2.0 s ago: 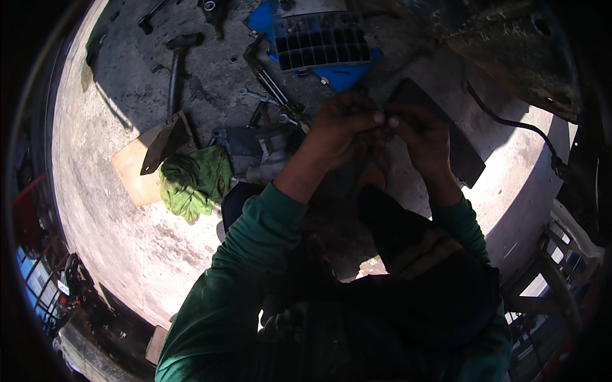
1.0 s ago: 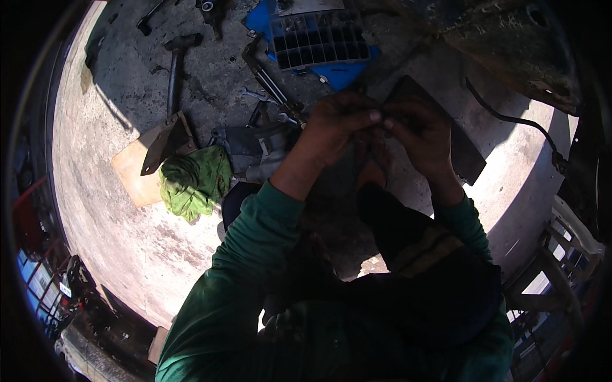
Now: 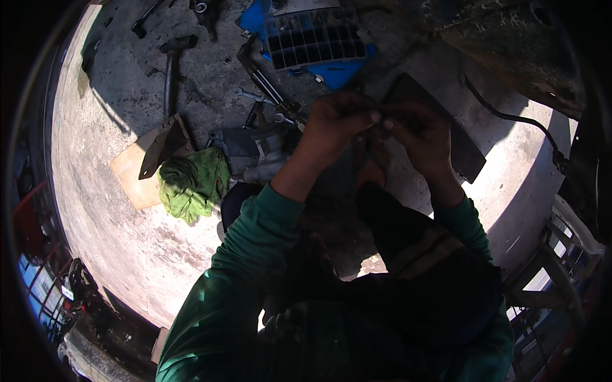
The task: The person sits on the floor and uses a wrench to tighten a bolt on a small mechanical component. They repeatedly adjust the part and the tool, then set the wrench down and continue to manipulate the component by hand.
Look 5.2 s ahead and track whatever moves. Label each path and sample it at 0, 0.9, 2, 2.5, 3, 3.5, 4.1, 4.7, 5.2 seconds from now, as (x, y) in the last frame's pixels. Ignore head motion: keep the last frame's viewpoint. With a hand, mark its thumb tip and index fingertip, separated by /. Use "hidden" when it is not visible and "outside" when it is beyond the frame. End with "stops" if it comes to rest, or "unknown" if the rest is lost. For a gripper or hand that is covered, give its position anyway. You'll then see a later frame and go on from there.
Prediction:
left hand: (374, 116)/(374, 110) (376, 117)/(374, 112) (377, 119)/(376, 112) (376, 119)/(375, 111) (371, 113)/(369, 107) (333, 82)/(331, 79) (358, 116)/(357, 111) (366, 125)/(369, 118) (368, 128)/(372, 121)

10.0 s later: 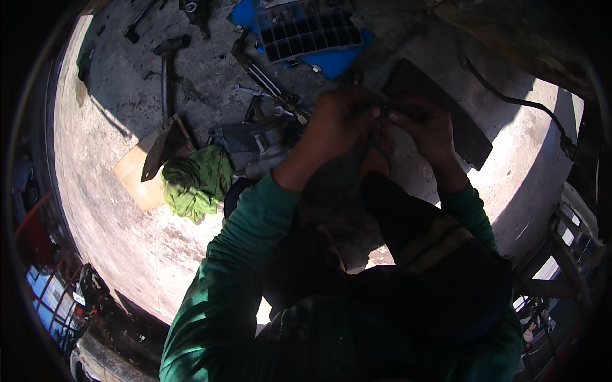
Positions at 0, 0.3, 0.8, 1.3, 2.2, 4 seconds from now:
left hand: (372, 111)/(375, 108) (373, 108)/(377, 105) (377, 110)/(379, 106) (378, 114)/(382, 107) (377, 113)/(377, 106) (383, 117)/(381, 109)

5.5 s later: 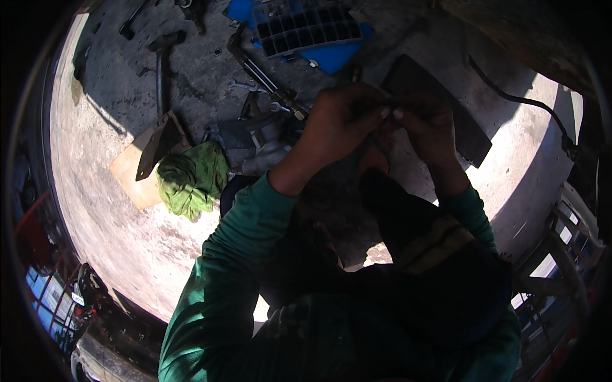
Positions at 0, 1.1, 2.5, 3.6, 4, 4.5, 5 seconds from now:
small dark metal valve component: (392, 108) (389, 109) (387, 118) (392, 119) (389, 124) (387, 116) (385, 114)
right hand: (397, 111)/(394, 100) (395, 113)/(396, 105) (396, 123)/(395, 114) (396, 129)/(405, 122) (395, 131)/(400, 125) (396, 124)/(398, 119) (391, 131)/(394, 120)

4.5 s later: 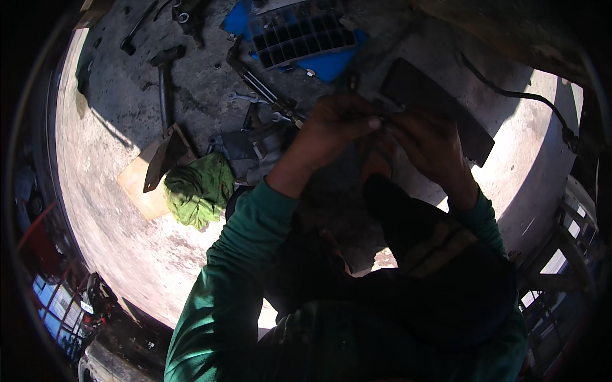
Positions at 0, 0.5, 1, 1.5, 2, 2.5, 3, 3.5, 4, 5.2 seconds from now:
small dark metal valve component: (383, 121) (382, 120) (382, 111) (387, 110) (384, 112) (405, 115) (386, 113) (380, 110) (378, 113) (379, 116)
left hand: (373, 122)/(375, 115) (374, 119)/(375, 111) (371, 107)/(374, 104) (363, 100)/(376, 101) (362, 103)/(379, 103) (312, 77)/(320, 75) (358, 97)/(363, 91) (367, 109)/(371, 101) (366, 108)/(373, 104) (368, 114)/(373, 102)
right hand: (392, 129)/(394, 123) (388, 136)/(389, 125) (392, 127)/(392, 117) (397, 114)/(393, 111) (397, 117)/(391, 111) (409, 115)/(404, 105) (394, 119)/(392, 111) (392, 120)/(393, 112) (391, 121)/(389, 111) (390, 124)/(386, 107)

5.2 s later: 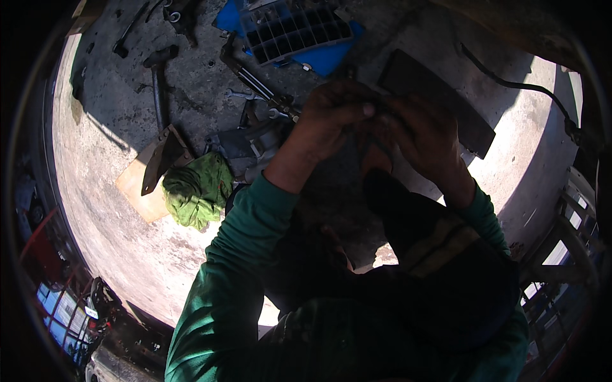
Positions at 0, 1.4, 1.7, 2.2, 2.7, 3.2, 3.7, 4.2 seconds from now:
small dark metal valve component: (379, 109) (367, 97) (347, 99) (233, 97) (232, 155) (241, 252) (273, 178) (277, 172)
left hand: (367, 108)/(371, 95) (358, 94)/(354, 75) (341, 91)/(340, 69) (220, 111)/(225, 89) (281, 381)/(277, 376) (229, 276)/(244, 238) (254, 174)/(269, 168) (254, 164)/(276, 159)
right hand: (390, 117)/(385, 100) (375, 111)/(374, 92) (359, 113)/(360, 91) (231, 98)/(237, 91) outside (278, 242)/(255, 253) (302, 182)/(292, 170) (300, 173)/(292, 158)

